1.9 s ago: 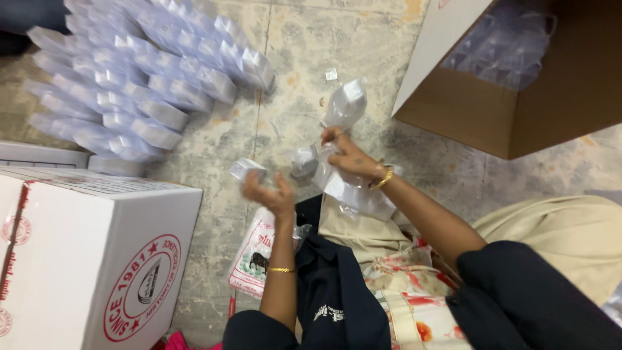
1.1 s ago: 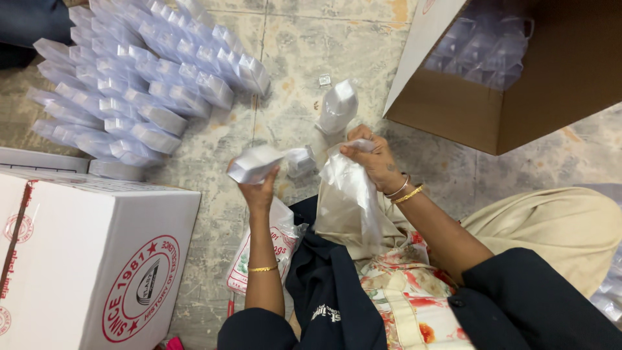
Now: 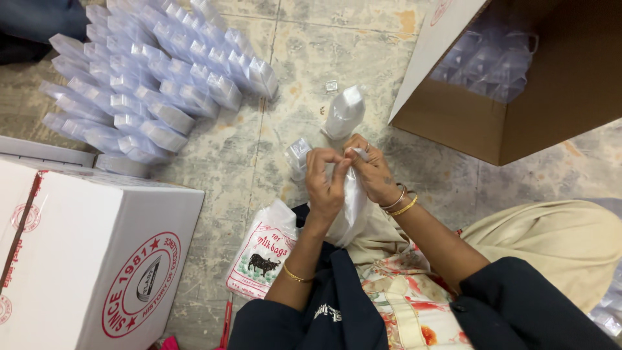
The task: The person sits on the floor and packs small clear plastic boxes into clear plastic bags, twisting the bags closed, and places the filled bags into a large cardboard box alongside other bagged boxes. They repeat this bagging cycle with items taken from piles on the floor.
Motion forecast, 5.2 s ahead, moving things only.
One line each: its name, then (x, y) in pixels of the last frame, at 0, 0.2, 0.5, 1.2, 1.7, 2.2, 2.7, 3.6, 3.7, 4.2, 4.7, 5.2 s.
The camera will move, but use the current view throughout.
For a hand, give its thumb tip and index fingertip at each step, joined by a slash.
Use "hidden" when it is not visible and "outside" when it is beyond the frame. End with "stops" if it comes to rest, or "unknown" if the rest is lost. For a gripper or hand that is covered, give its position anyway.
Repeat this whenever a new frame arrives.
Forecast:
bunch of clear plastic bags: (352, 199) (354, 201) (378, 203) (382, 190) (373, 152) (395, 160) (416, 171) (462, 194) (458, 150) (446, 168) (443, 197) (447, 200)
bagged stack of clear boxes: (344, 113) (344, 113) (344, 113) (344, 113) (334, 114) (347, 148) (509, 247) (494, 99) (496, 41) hidden hidden hidden
stack of clear plastic boxes: (298, 163) (298, 163) (298, 163) (302, 166) (300, 155) (312, 163) (458, 135) hidden hidden hidden hidden hidden
stack of clear plastic boxes: (299, 153) (299, 153) (299, 153) (303, 156) (299, 151) (308, 164) (475, 103) hidden hidden hidden hidden hidden
clear plastic bag: hidden hidden (333, 207) (303, 162) (299, 155) (311, 164) (465, 120) hidden hidden hidden hidden hidden
stack of clear plastic boxes: (262, 79) (262, 79) (262, 79) (262, 79) (262, 79) (262, 79) (262, 79) (262, 79) (262, 79) (262, 79) (262, 75) (242, 66)
left hand: (349, 164)/(340, 161) (342, 170)/(335, 165) (306, 183)/(297, 167) (308, 172)/(286, 147) (316, 151)/(311, 142) (321, 150)/(315, 134) (458, 165)/(455, 134) (458, 130)/(451, 114) (448, 86)/(441, 75) (438, 115)/(437, 103) (292, 85)/(269, 71) (266, 65)/(261, 52)
right hand: (349, 152)/(349, 161) (353, 151)/(348, 160) (346, 169)/(351, 173) (349, 150)/(357, 134) (324, 137)/(323, 114) (341, 142)/(341, 120) (466, 218)/(470, 201) (450, 148)/(447, 129) (456, 93)/(467, 79) (448, 122)/(447, 122) (461, 163)/(460, 157) (453, 163)/(453, 160)

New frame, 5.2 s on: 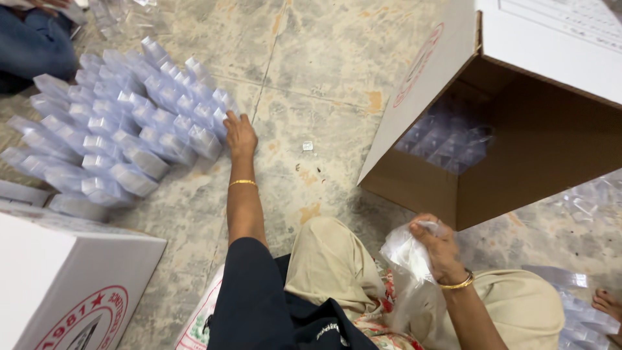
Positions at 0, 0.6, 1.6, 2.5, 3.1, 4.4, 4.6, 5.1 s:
bunch of clear plastic bags: (410, 262) (396, 290) outside (327, 320) (326, 318) (331, 247) (339, 259) (349, 290)
stack of clear plastic boxes: (225, 122) (274, 202) (276, 242) stops
stack of clear plastic boxes: (133, 180) (133, 180) (133, 180) (133, 180) (133, 180) (133, 180) (131, 179) (153, 194)
left hand: (248, 124)/(245, 112) (278, 199)/(281, 179) (301, 294)/(297, 272) (288, 297)/(288, 290) (306, 274)/(301, 272) (229, 214)/(217, 204) (156, 180)/(126, 168) (170, 191)/(139, 180)
right hand: (414, 227)/(414, 224) (398, 248)/(399, 243) (347, 303)/(353, 301) (328, 259)/(325, 267) (319, 257)/(314, 266) (287, 207)/(287, 193) (329, 226)/(327, 201) (348, 248)/(350, 242)

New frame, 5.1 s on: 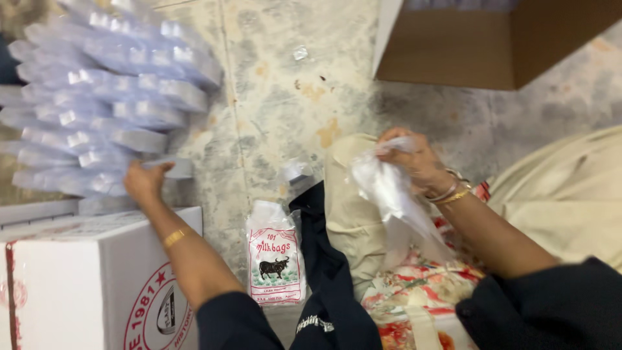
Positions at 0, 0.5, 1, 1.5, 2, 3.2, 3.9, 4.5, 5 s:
bunch of clear plastic bags: (394, 199) (390, 203) (391, 212) (377, 230) (351, 195) (415, 209) (401, 221) (462, 235) (561, 277)
stack of clear plastic boxes: (296, 177) (296, 177) (296, 177) (296, 177) (295, 178) (377, 82) hidden hidden hidden
stack of clear plastic boxes: (167, 168) (242, 166) (286, 173) (290, 178) (289, 169) (385, 25) hidden hidden hidden
clear plastic bag: hidden hidden hidden (348, 199) (293, 173) (375, 52) hidden hidden hidden
left hand: (178, 160)/(146, 160) (263, 161)/(226, 156) (304, 177)/(263, 154) (333, 198)/(332, 195) (268, 166)/(259, 166) (385, 120)/(374, 84) (436, 68)/(429, 51) (399, 131)/(394, 116) (431, 148)/(428, 131)
right hand: (381, 156)/(382, 148) (377, 163)/(383, 150) (380, 158)/(374, 167) (357, 167)/(346, 175) (297, 151)/(297, 144) (383, 164)/(381, 156) (368, 168)/(368, 162) (466, 196)/(467, 185) (593, 260)/outside

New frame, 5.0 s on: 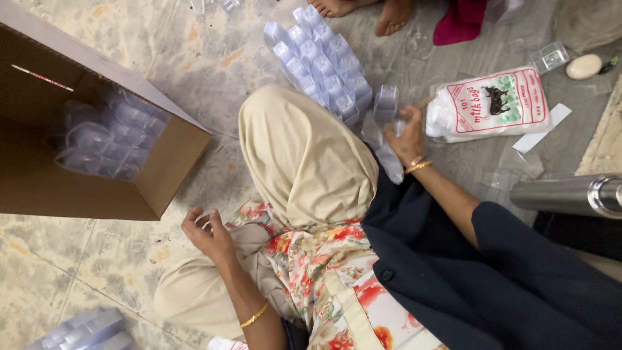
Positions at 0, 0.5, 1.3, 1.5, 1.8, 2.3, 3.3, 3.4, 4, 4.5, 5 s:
bunch of clear plastic bags: (385, 151) (359, 147) (322, 141) (315, 127) (310, 121) (310, 135) (323, 119) (334, 125) (345, 132) (357, 139) (358, 129)
stack of clear plastic boxes: hidden hidden (269, 124) (269, 124) (269, 124) (269, 124) (327, 118) (325, 116) (301, 94) (328, 110) (303, 95)
stack of clear plastic boxes: hidden (366, 93) (286, 102) (281, 98) stops
left hand: (214, 212)/(199, 210) (226, 235)/(210, 233) (230, 190)/(216, 185) (248, 159)/(233, 149) (324, 129)/(304, 104) (304, 130)/(305, 130) (316, 120)/(304, 106) (317, 114)/(306, 99) (311, 114)/(311, 117) (310, 116)/(311, 118) (298, 98)/(273, 95)
right hand: (379, 123)/(404, 100) (334, 133)/(381, 88) (287, 120)/(297, 71) (300, 99)/(309, 77) (298, 85)/(298, 74) (326, 96)/(299, 11) (314, 89)/(316, 79) (317, 86)/(320, 76) (341, 84)/(344, 94) (335, 103)/(334, 98) (353, 107)/(352, 85)

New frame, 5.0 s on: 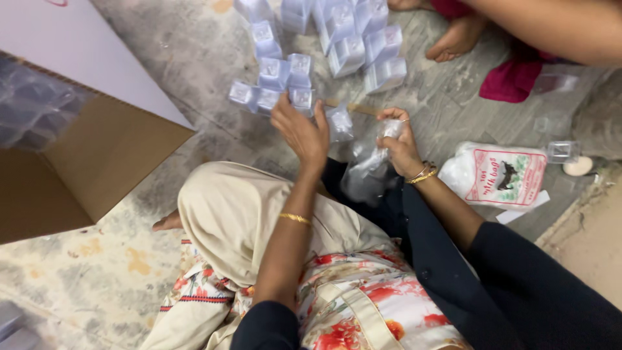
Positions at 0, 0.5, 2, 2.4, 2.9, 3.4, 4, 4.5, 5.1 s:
bunch of clear plastic bags: (374, 165) (369, 166) (412, 169) (398, 189) (377, 161) (376, 164) hidden hidden (333, 168)
stack of clear plastic boxes: (338, 122) (338, 122) (338, 122) (338, 122) (336, 122) (368, 107) (283, 145) (25, 64) hidden
stack of clear plastic boxes: (301, 100) (309, 95) (347, 120) (347, 120) (348, 115) (397, 98) (259, 117) outside hidden
clear plastic bag: hidden hidden (346, 211) (369, 190) (341, 120) (382, 103) (277, 130) outside hidden
left hand: (318, 108)/(289, 96) (324, 103)/(294, 87) (340, 161)/(331, 152) (341, 174)/(345, 149) (319, 122)/(317, 112) (358, 130)/(348, 97) (285, 162)/(274, 138) outside/(16, 71) (249, 97)/(228, 79)
right hand: (376, 138)/(382, 111) (388, 126)/(386, 120) (428, 115)/(426, 111) (404, 133)/(391, 142) (360, 107)/(356, 98) (372, 105)/(372, 92) (334, 133)/(337, 138) (297, 187)/(301, 183) (329, 132)/(320, 120)

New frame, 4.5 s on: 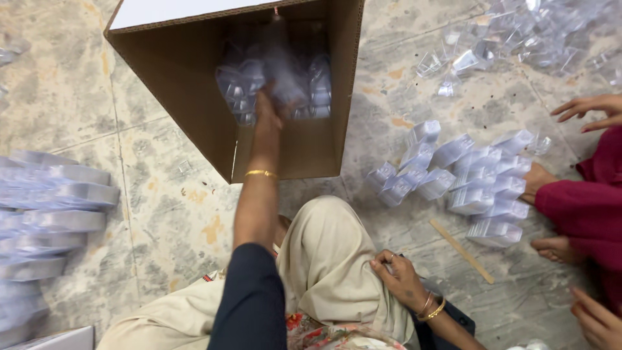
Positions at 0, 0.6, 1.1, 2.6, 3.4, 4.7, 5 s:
bunch of clear plastic bags: hidden (420, 268) (431, 271) (441, 284) (447, 280) (426, 289) (430, 287)
stack of clear plastic boxes: (396, 191) (396, 187) (392, 182) (426, 219) (426, 219) (414, 228) (414, 227)
left hand: (271, 80)/(276, 85) (394, 179)/(392, 161) (401, 193)/(399, 183) (453, 233)/(440, 238) (463, 250)/(460, 243) (397, 214)/(390, 206) (391, 204)/(386, 189)
right hand: (373, 264)/(376, 264) (435, 240)/(431, 227) (448, 242)/(452, 226) (457, 243)/(468, 244) (477, 244)/(471, 252) (415, 235)/(420, 234) (430, 247)/(440, 234)

